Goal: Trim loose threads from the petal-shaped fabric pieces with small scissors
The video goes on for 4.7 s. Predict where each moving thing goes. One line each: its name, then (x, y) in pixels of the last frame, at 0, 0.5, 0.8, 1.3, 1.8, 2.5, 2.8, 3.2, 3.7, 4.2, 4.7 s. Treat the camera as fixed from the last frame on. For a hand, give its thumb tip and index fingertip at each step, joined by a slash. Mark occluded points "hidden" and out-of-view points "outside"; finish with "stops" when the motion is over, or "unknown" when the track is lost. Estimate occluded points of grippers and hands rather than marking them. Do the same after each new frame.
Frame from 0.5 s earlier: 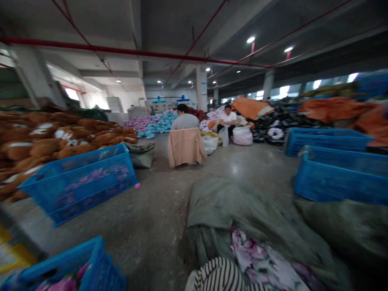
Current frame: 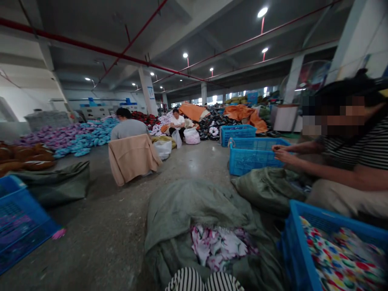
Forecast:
white fabric petal with pink tips: hidden outside (221, 281) (226, 282) outside outside outside outside (226, 282) (230, 289) outside
small thread scissors: hidden hidden (249, 279) (256, 283) (251, 284) outside outside outside outside (257, 287) (269, 288)

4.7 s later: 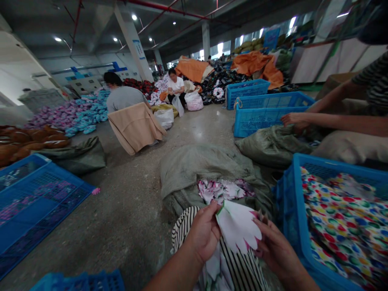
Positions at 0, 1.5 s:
white fabric petal with pink tips: (238, 226) (246, 228)
left hand: (216, 200)/(224, 206) (232, 222)/(223, 206)

